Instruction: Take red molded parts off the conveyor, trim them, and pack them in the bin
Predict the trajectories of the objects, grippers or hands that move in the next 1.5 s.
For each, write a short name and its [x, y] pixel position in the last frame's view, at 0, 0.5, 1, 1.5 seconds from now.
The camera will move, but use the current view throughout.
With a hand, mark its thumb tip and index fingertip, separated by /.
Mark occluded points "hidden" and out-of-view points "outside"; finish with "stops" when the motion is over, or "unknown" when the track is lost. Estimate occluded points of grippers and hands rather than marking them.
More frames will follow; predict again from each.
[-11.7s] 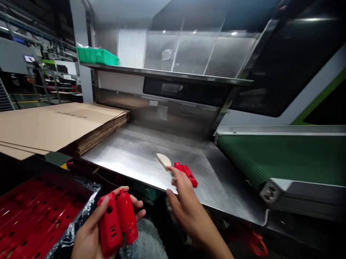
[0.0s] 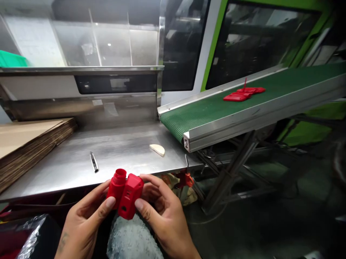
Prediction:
red molded plastic part: [125, 193] [125, 204] [134, 190] [108, 209]
left hand: [114, 196]/[109, 176] [112, 200]/[113, 183] [100, 197]/[112, 183] [82, 198]/[108, 186]
right hand: [138, 201]/[142, 176] [136, 206]/[138, 187] [147, 189]/[141, 185] unknown

